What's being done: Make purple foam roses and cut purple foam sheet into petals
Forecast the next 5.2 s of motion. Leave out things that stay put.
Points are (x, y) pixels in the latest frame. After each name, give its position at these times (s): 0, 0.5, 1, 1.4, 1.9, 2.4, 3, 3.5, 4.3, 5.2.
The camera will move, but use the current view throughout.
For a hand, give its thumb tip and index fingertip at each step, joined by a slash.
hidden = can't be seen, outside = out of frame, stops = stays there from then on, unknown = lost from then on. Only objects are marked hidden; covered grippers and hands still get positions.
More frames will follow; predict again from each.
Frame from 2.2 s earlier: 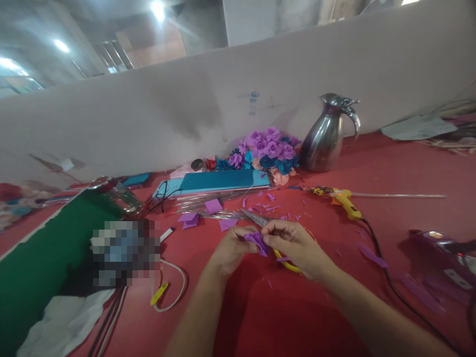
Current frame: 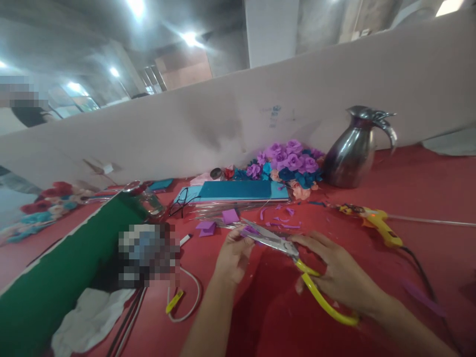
folded purple foam piece: (250, 231) (248, 234) (253, 235) (255, 242) (270, 246) (274, 235) (270, 232) (242, 222) (229, 220) (242, 224)
scissors with yellow and red handles: (299, 260) (298, 259) (299, 250) (299, 252) (309, 250) (309, 250) (309, 250) (303, 248) (283, 259) (276, 257)
left hand: (256, 239)/(248, 234) (256, 238)/(249, 233) (253, 239)/(250, 235) (257, 248)/(257, 241) (274, 263)/(271, 234) (278, 243)/(279, 237) (274, 240)/(274, 232) (241, 225)/(240, 227) (229, 223)/(232, 225) (249, 225)/(259, 227)
right hand: (297, 276)/(288, 243) (300, 271)/(289, 243) (304, 258)/(291, 242) (296, 247)/(291, 248) (276, 253)/(277, 256) (282, 245)/(278, 240) (285, 242)/(280, 239) (325, 267)/(311, 245) (282, 248)/(282, 267) (274, 269)/(273, 237)

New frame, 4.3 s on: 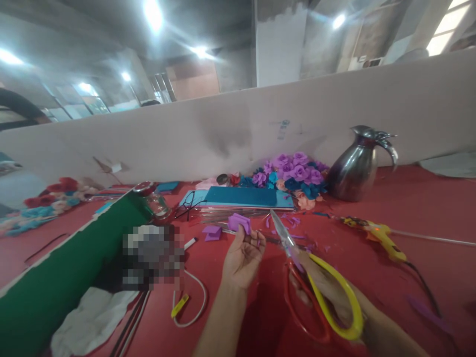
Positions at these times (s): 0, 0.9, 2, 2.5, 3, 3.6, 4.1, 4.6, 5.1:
folded purple foam piece: (240, 223) (254, 228) (254, 228) (255, 228) (259, 227) (260, 228) (257, 230) (251, 229) (255, 231)
scissors with yellow and red handles: (299, 263) (289, 262) (292, 266) (294, 264) (291, 265) (296, 267) (296, 268) (305, 263) (298, 264)
left hand: (240, 226)/(243, 229) (261, 230)/(270, 232) (258, 231)/(255, 230) (259, 233)/(257, 229) (263, 231)/(258, 228) (263, 231)/(260, 229) (262, 232)/(259, 229) (254, 231)/(248, 231) (261, 239)/(260, 231)
right hand: (294, 253)/(293, 272) (284, 274)/(284, 243) (296, 278)/(285, 256) (287, 278)/(288, 249) (283, 279)/(283, 252) (287, 275)/(282, 249) (293, 278)/(290, 265) (298, 270)/(295, 262) (292, 274)/(288, 248)

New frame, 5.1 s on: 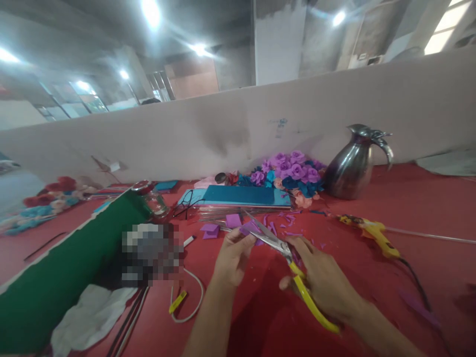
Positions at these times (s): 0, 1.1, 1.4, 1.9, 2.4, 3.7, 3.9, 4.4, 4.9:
folded purple foam piece: (251, 229) (260, 233) (259, 239) (250, 236) (272, 246) (282, 262) (281, 262) (281, 258) (276, 250)
scissors with yellow and red handles: (292, 261) (302, 252) (305, 249) (301, 250) (301, 263) (303, 268) stops
left hand: (257, 236)/(255, 229) (265, 236)/(263, 232) (262, 243)/(258, 237) (256, 239)/(248, 233) (278, 252)/(272, 248) (284, 268)/(280, 262) (284, 268)/(279, 262) (283, 266)/(280, 262) (279, 256)/(275, 251)

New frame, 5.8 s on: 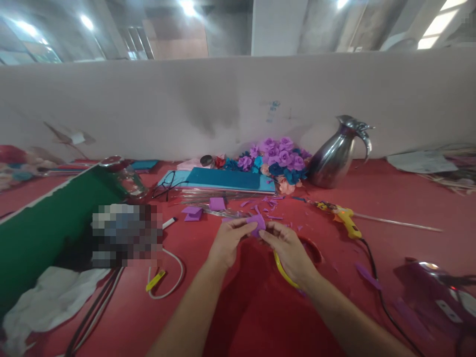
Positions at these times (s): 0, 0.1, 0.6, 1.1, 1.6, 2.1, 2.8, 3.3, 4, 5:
folded purple foam piece: (256, 224) (256, 226) (256, 229) (244, 220) (231, 211) (232, 216) (233, 215) (233, 216) (234, 216) (238, 215)
scissors with yellow and red handles: (278, 248) (278, 248) (278, 248) (280, 243) (289, 222) (275, 240) (273, 244) (273, 244) (275, 236) (274, 239)
left hand: (259, 224)/(259, 221) (259, 225)/(260, 221) (258, 224)/(260, 225) (243, 219)/(240, 218) (230, 209)/(228, 210) (231, 213)/(228, 210) (235, 216)/(230, 212) (235, 215)/(230, 212) (231, 213)/(227, 215) (238, 212)/(235, 210)
right hand: (259, 231)/(258, 227) (260, 231)/(257, 227) (260, 233)/(259, 228) (292, 255)/(284, 238) (283, 240)/(284, 214) (272, 252)/(272, 226) (271, 257)/(268, 232) (270, 258)/(268, 233) (274, 244)/(271, 230) (270, 250)/(273, 230)

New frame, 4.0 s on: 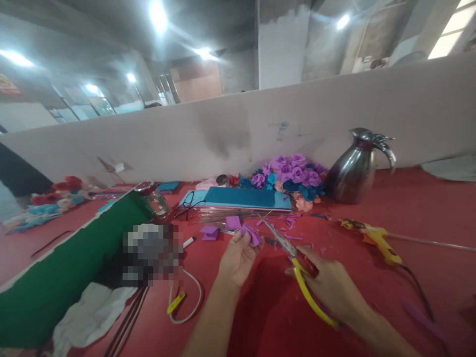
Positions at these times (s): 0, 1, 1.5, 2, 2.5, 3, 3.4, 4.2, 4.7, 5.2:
folded purple foam piece: (251, 235) (254, 234) (255, 233) (266, 241) (282, 244) (278, 245) (277, 248) (253, 242) (256, 246) (258, 247)
scissors with yellow and red handles: (296, 258) (294, 261) (296, 262) (302, 262) (303, 265) (303, 265) (303, 263) (318, 263) (313, 272) (317, 274)
left hand: (248, 232)/(244, 234) (255, 231)/(252, 229) (255, 231)/(252, 231) (272, 244)/(269, 238) (288, 253)/(282, 238) (284, 250)/(285, 244) (283, 254)/(285, 246) (263, 246)/(260, 239) (264, 252)/(262, 243) (267, 253)/(267, 248)
right hand: (295, 267)/(291, 251) (291, 274)/(292, 251) (298, 271)/(289, 253) (309, 265)/(303, 256) (288, 242)/(285, 241) (286, 251)/(283, 248) (293, 261)/(289, 256) (313, 281)/(309, 248) (309, 290)/(301, 258) (313, 293)/(304, 258)

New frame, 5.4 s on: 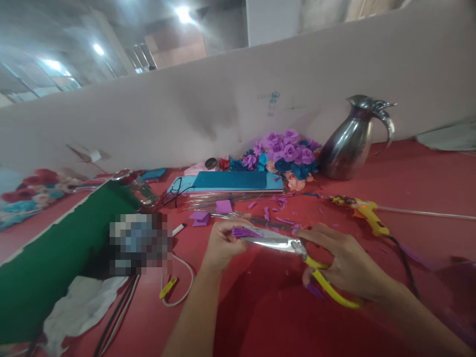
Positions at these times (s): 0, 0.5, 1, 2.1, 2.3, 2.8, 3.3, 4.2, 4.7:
folded purple foam piece: (244, 232) (244, 233) (243, 234) (256, 225) (265, 230) (271, 239) (267, 239) (268, 240) (272, 238)
scissors with yellow and red handles: (306, 254) (308, 254) (307, 257) (316, 235) stops
left hand: (253, 238)/(253, 232) (254, 239)/(256, 234) (251, 241)/(255, 234) (262, 231)/(259, 222) (269, 235)/(261, 227) (268, 235)/(270, 232) (268, 238)/(269, 233) (269, 237)/(269, 235) (270, 235)/(272, 232)
right hand: (303, 265)/(294, 240) (303, 271)/(294, 242) (308, 261)/(297, 242) (308, 237)/(300, 227) (272, 237)/(269, 232) (279, 239)/(277, 243) (277, 239)/(272, 243) (278, 243)/(273, 248) (278, 240)/(276, 243)

